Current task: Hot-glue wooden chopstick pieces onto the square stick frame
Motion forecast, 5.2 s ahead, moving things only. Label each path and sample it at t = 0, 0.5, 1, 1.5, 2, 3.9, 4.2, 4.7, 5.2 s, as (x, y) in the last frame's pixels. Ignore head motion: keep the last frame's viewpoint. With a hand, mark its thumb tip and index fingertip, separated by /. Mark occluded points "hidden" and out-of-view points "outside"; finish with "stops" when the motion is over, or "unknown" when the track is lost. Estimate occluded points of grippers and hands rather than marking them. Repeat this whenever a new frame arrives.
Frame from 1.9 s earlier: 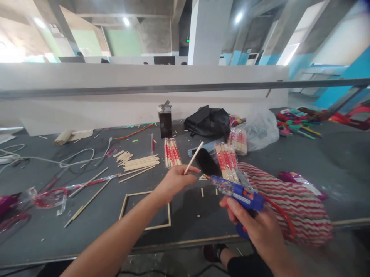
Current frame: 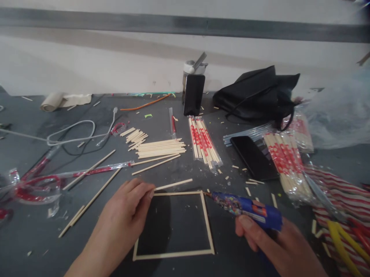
blue hot glue gun: (251, 210) (250, 209) (253, 209) (253, 209) (252, 209) hidden (263, 208) (271, 221) (266, 220)
wooden chopstick piece: (171, 185) (168, 182) (164, 177) (163, 177) (163, 176) (162, 177) stops
left hand: (154, 194)/(156, 196) (152, 193)/(154, 195) (150, 194)/(151, 194) (150, 193)/(150, 194) (150, 194)/(150, 195) (150, 197)/(150, 194) (149, 199)/(148, 195) stops

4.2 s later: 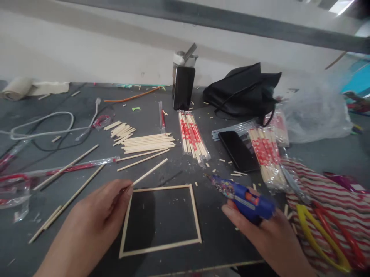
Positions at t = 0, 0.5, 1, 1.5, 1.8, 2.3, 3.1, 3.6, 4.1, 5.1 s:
blue hot glue gun: (245, 197) (251, 208) (246, 208) (264, 218) outside (165, 251) (164, 221) (152, 219) (148, 225) (156, 227)
wooden chopstick piece: (149, 172) (148, 175) (149, 175) (113, 190) (163, 255) (70, 266) (122, 204) (104, 200) (104, 212) (102, 206)
left hand: (134, 195)/(134, 191) (132, 197)/(131, 194) (133, 197)/(133, 193) (141, 215)/(141, 204) outside/(201, 267) outside/(176, 260) (166, 239)/(175, 224) (153, 240)/(166, 219) (156, 246)/(162, 220) (156, 238)/(167, 232)
right hand: (230, 206)/(227, 210) (222, 209)/(232, 215) (223, 219)/(241, 222) (235, 227)/(231, 221) unknown

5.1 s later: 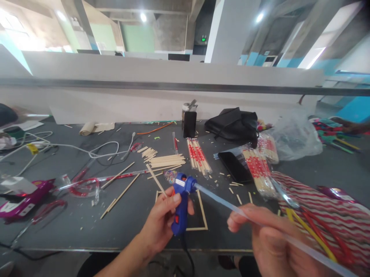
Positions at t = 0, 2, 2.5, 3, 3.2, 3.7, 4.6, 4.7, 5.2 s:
blue hot glue gun: (181, 194) (205, 227) (206, 226) (212, 227) (214, 218) (227, 206) (232, 202) stops
wooden chopstick piece: (157, 182) (182, 258) (183, 258) (190, 249) (192, 220) (198, 202) (160, 195) stops
translucent glue stick: (260, 223) hidden hidden (274, 256) (267, 244) (275, 229) (277, 204) (275, 204) (272, 203)
left hand: (182, 195)/(186, 199) (220, 255)/(236, 250) (220, 255)/(238, 256) (223, 258)/(232, 262) (222, 241)/(224, 243) (216, 216)/(217, 215) (161, 195)/(159, 197) stops

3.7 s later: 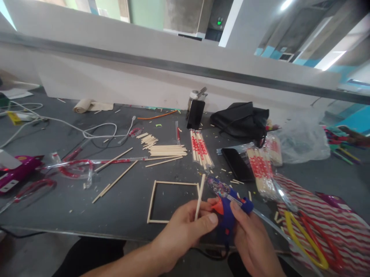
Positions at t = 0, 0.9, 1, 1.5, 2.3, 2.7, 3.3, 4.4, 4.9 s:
blue hot glue gun: (230, 205) (234, 199) (233, 199) (233, 198) (232, 198) (234, 198) (249, 199) (181, 189) (181, 189)
wooden chopstick piece: (200, 197) (158, 185) (158, 185) (159, 186) (160, 187) (159, 187) (154, 180) (135, 174) (136, 177)
translucent glue stick: (283, 235) (285, 208) (284, 208) (280, 207) (280, 207) (282, 209) (293, 213) (215, 191) (213, 189)
left hand: (221, 215)/(218, 212) (159, 185)/(156, 186) (158, 185)/(156, 185) (157, 188)/(155, 187) (157, 188)/(155, 188) (157, 188)/(155, 187) (155, 184)/(151, 182) (122, 189)/(127, 188) (123, 189)/(128, 186)
right hand: (232, 202)/(220, 195) (230, 195)/(224, 207) (229, 195)/(224, 206) (228, 194)/(223, 206) (227, 194)/(223, 206) (228, 196)/(223, 205) (246, 198)/(238, 204) (175, 190)/(177, 203) (174, 189)/(177, 202)

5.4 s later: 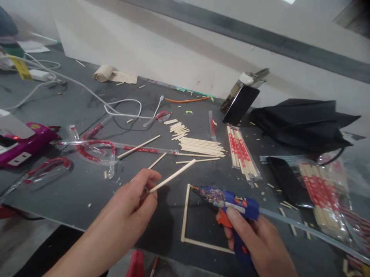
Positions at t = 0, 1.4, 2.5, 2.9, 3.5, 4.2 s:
right hand: (226, 207)/(221, 221) (226, 208)/(227, 230) (227, 207)/(228, 230) (229, 207)/(228, 231) (228, 207)/(228, 231) (229, 206)/(230, 228)

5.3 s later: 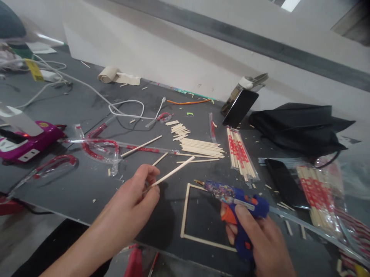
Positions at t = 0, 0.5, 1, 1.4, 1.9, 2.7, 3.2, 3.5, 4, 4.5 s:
blue hot glue gun: (240, 204) (287, 216) (264, 195) (244, 179) (270, 186) (255, 183) (244, 176) stops
wooden chopstick piece: (172, 172) (184, 163) (207, 162) (216, 168) (228, 196) (211, 199) (226, 190) (215, 182) (207, 187) (207, 187)
translucent glue stick: (318, 230) (329, 235) (317, 224) (299, 198) (320, 202) (302, 196) (289, 194) stops
square wooden stick frame: (209, 217) (209, 217) (209, 217) (209, 217) (229, 210) (211, 212) stops
left hand: (158, 183)/(159, 180) (173, 178)/(171, 183) (196, 173)/(195, 172) (201, 180)/(204, 178) (208, 195)/(213, 196) (190, 199)/(193, 203) (202, 190)/(209, 186) (191, 184)/(195, 173) (177, 184)/(182, 185) (180, 183)/(183, 188)
right hand: (235, 205)/(226, 215) (289, 228)/(273, 215) (274, 204)/(260, 186) (248, 180)/(244, 171) (278, 184)/(264, 179) (263, 185)/(254, 178) (261, 196)/(252, 183) (249, 191)/(240, 186) (238, 191)/(230, 188) (238, 193)/(228, 188)

